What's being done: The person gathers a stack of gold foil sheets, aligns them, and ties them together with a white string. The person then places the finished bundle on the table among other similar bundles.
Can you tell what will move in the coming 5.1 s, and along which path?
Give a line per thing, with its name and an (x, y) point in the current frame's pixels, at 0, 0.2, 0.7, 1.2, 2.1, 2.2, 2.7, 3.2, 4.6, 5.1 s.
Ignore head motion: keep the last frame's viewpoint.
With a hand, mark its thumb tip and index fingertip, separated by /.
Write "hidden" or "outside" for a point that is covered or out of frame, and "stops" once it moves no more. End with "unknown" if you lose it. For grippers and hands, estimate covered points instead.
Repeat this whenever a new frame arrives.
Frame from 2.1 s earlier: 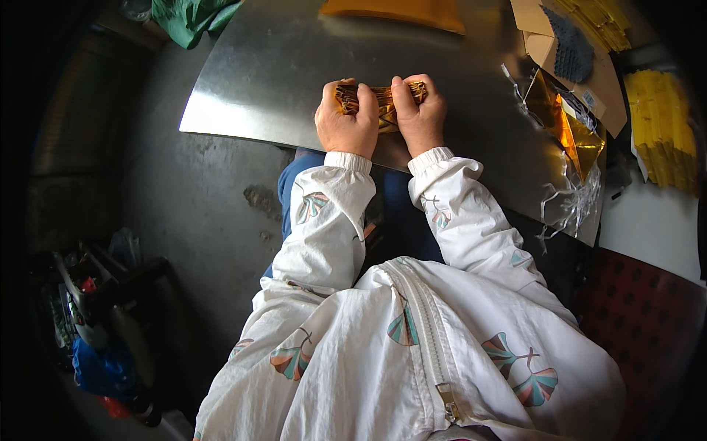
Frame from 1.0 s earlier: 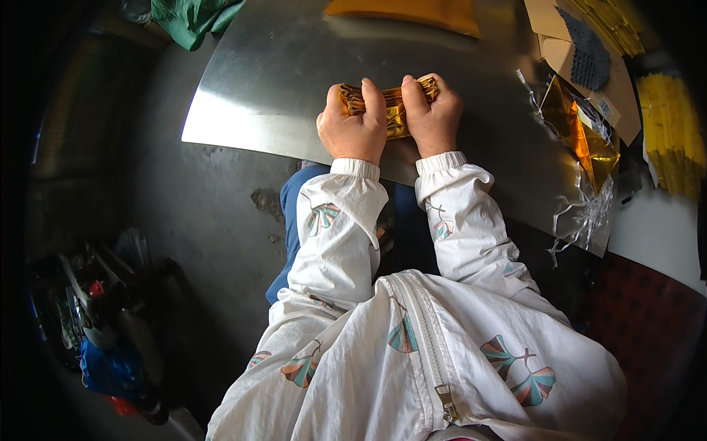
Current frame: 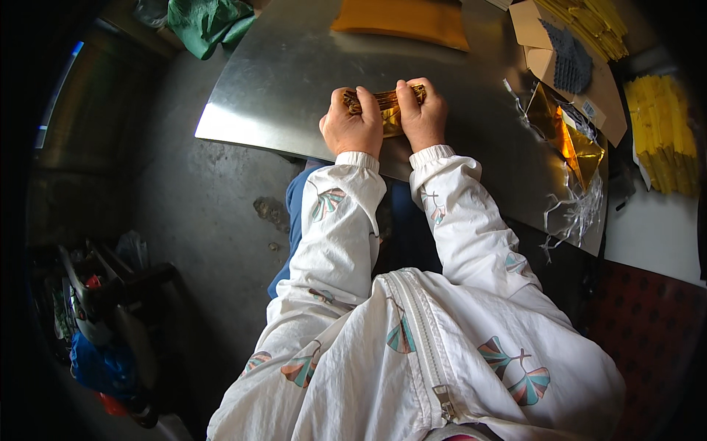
stack of folded gold foil sheets: (386, 106) (380, 103) (379, 101) (375, 117) (384, 125) (380, 121) (377, 124) (366, 123) (359, 119) (391, 116)
left hand: (360, 89)/(355, 97) (353, 87)/(352, 96) (364, 81)/(350, 95) (390, 133)/(367, 108) (379, 119)/(377, 114) (371, 117)/(373, 113) (380, 112)/(377, 110) (369, 114)/(369, 111) (330, 115)/(348, 111) (347, 131)/(371, 113)
right hand: (397, 82)/(403, 90) (391, 76)/(397, 85) (388, 72)/(394, 79) (400, 72)/(405, 84) (377, 69)/(388, 92) (384, 79)/(388, 82) (408, 154)/(399, 117) (388, 147)/(385, 114) (420, 144)/(425, 51) (402, 157)/(374, 82)

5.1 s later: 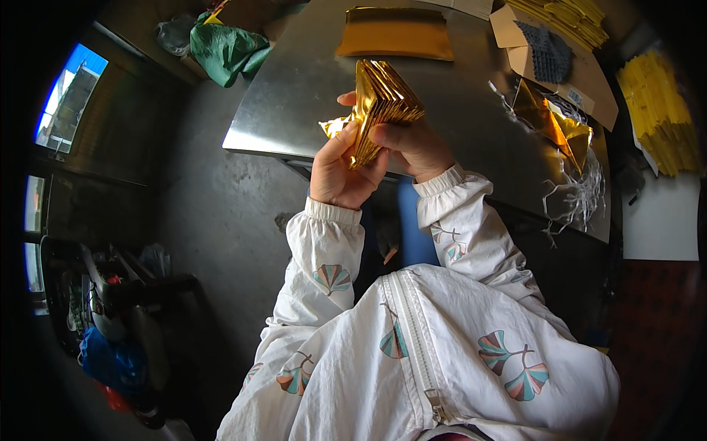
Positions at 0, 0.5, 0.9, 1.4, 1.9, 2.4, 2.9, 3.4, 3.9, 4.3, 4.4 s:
stack of folded gold foil sheets: (373, 110) (378, 108) (375, 112) (372, 112) (359, 116) (359, 116) (369, 128) (367, 133) (367, 130) (363, 137) (362, 134)
left hand: (342, 127)/(361, 113) (344, 128)/(365, 112) (341, 129)/(362, 118) (341, 125)/(359, 114) (345, 121)/(353, 116) (345, 111)/(355, 111) (366, 141)/(357, 117) (363, 149)/(359, 131) (365, 146)/(359, 132) (357, 142)/(352, 132) (354, 136)/(350, 123)
right hand: (375, 131)/(358, 85) (377, 129)/(357, 88) (363, 153)/(346, 98) (374, 147)/(353, 95) (386, 105)/(378, 106) (385, 104)/(378, 105) (387, 139)/(385, 122) (388, 147)/(382, 120) (375, 143)/(379, 120) (371, 144)/(375, 129) (373, 142)/(373, 127)

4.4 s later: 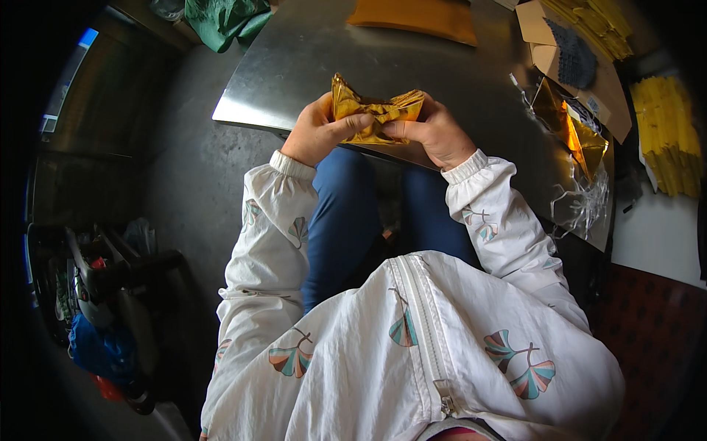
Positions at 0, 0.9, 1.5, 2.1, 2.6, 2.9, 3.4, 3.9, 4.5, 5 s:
stack of folded gold foil sheets: (376, 115) (384, 111) (408, 103) (440, 134) (443, 146) (439, 142) (430, 139) (414, 128) (406, 106) (411, 104)
left hand: (369, 117)/(362, 100) (402, 117)/(381, 107) (418, 126)/(392, 113) (434, 161)/(415, 129) (439, 180)/(425, 137) (432, 169)/(422, 125) (429, 156)/(414, 115) (420, 141)/(390, 82) (397, 124)/(381, 81) (397, 119)/(394, 100)
right hand: (388, 125)/(388, 108) (408, 139)/(401, 119) (419, 140)/(396, 125) (446, 157)/(409, 102) (444, 172)/(406, 112) (439, 160)/(410, 102) (425, 145)/(412, 99) (405, 123)/(397, 109) (413, 121)/(417, 101) (411, 123)/(419, 104)

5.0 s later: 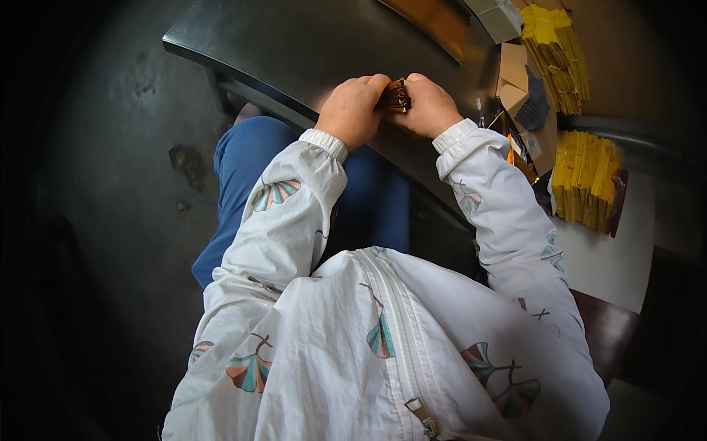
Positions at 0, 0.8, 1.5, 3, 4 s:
stack of folded gold foil sheets: (395, 97) (397, 105) (426, 131) (421, 124) (427, 116)
left hand: (377, 107)/(383, 87) (378, 111)/(384, 89) (411, 140)/(399, 83) (421, 95)/(417, 88) (432, 122)/(419, 86)
right hand: (387, 115)/(399, 99) (404, 121)/(407, 100) (410, 156)/(400, 123) (402, 130)/(398, 105) (395, 124)/(400, 104)

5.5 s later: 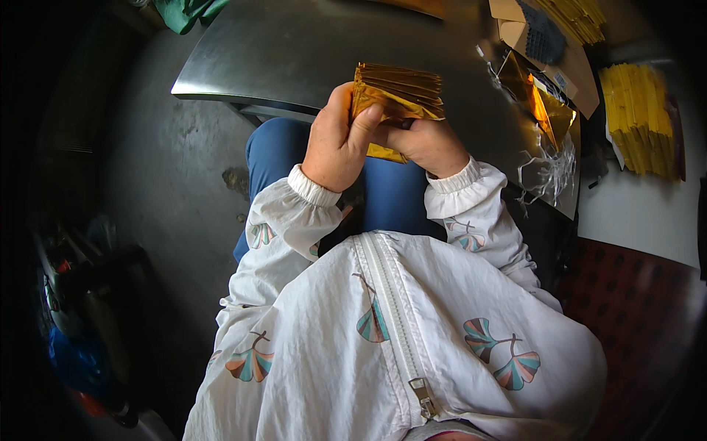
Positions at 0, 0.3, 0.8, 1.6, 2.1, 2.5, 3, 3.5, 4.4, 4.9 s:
stack of folded gold foil sheets: (394, 107) (373, 111) (389, 102) (495, 138) (524, 170) (508, 126) outside (356, 64) (376, 103) (418, 165)
white string: hidden hidden hidden (541, 177) (537, 198) (546, 142) (374, 23) (415, 85) (408, 136) (399, 150)
left hand: (376, 106)/(366, 91) (360, 108)/(360, 95) (375, 100)/(378, 93) (486, 122)/(498, 129) (522, 144)/(531, 156) (506, 100)/(513, 115) outside (313, 46)/(356, 41) (377, 98)/(356, 86) (384, 153)/(386, 126)
right hand: (367, 133)/(366, 101) (367, 135)/(365, 103) (398, 137)/(399, 116) (546, 178)/(542, 177) (529, 184)/(529, 181) (531, 144)/(531, 136) (537, 140)/(535, 133) (565, 149)/(567, 138) (438, 152)/(437, 151) (412, 150)/(412, 139)

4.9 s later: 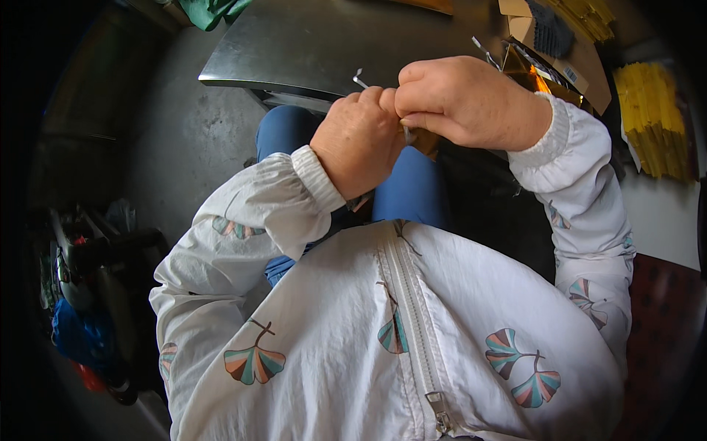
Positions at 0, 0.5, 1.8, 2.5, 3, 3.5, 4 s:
stack of folded gold foil sheets: (423, 141) (443, 147) (478, 97) (461, 78) (454, 74) (446, 70) (442, 71)
white string: (402, 123) (432, 137) (456, 81) (450, 64) (446, 62) (437, 59) (437, 62)
left hand: (391, 129)/(393, 105) (418, 158)/(432, 79) (472, 81)/(462, 31) (453, 64)/(445, 35) (448, 62)/(439, 33) (439, 58)/(428, 32) (435, 64)/(423, 34)
right hand: (411, 118)/(412, 109) (435, 101)/(431, 108) (441, 86)/(440, 71) (469, 91)/(466, 89) (468, 88)/(466, 80) (468, 87)/(463, 82) (471, 87)/(466, 86)

